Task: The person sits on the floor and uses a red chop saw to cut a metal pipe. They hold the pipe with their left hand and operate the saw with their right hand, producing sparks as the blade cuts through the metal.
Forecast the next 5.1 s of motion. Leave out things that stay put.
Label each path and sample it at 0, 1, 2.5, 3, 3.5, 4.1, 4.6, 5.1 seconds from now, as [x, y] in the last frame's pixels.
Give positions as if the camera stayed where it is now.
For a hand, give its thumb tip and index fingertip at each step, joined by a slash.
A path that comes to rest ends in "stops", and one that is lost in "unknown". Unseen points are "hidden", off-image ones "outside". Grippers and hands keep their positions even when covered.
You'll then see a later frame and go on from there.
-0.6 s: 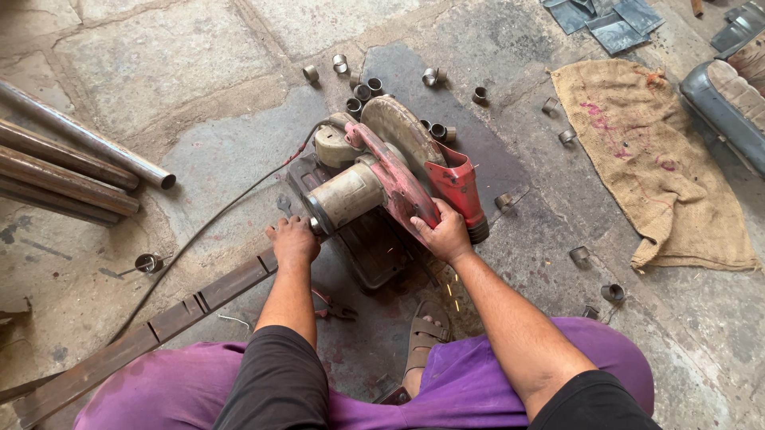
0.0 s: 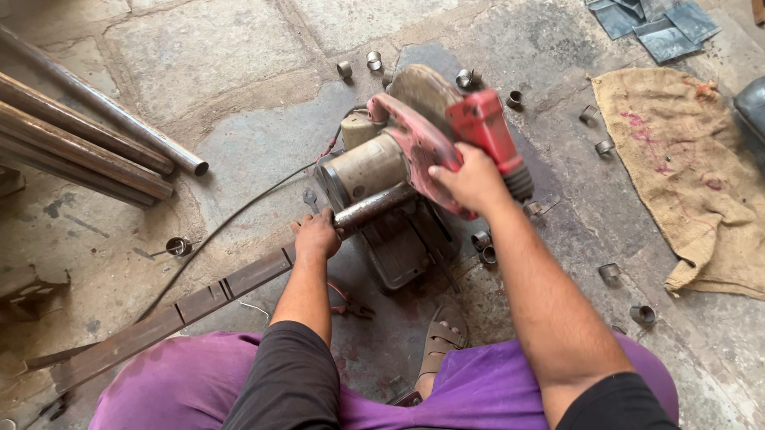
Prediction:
red chop saw: [418, 146] [419, 126] [416, 160] [416, 162] [417, 162] [418, 165] [418, 167] [421, 170]
short steel pipe: [368, 207] [378, 199] [369, 210] [344, 218] stops
right hand: [433, 172]/[446, 162] [422, 139]/[432, 135] [434, 193]/[448, 179] [434, 195]/[446, 185] [433, 197]/[445, 182] [435, 199]/[447, 185] [436, 202]/[447, 187] [438, 208]/[449, 192]

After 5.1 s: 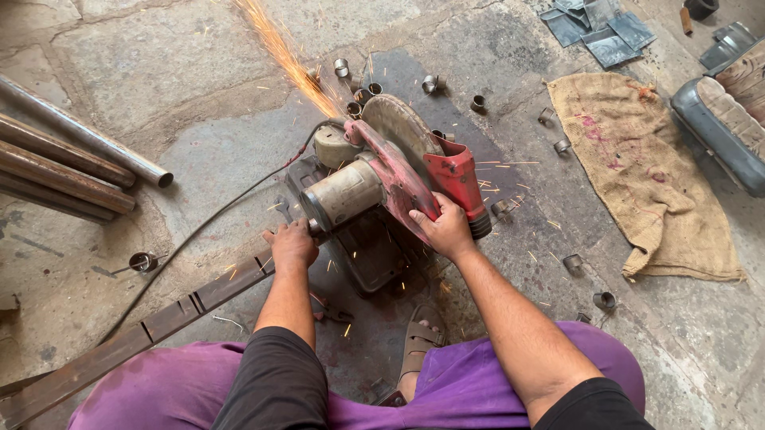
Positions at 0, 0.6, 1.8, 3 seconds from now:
red chop saw: [393, 177] [395, 181] [393, 184] [384, 134]
short steel pipe: [316, 225] [315, 226] [313, 227] [347, 206]
right hand: [411, 213]/[421, 197] [413, 218]/[422, 203] [412, 223]/[423, 207] [398, 153]/[416, 126]

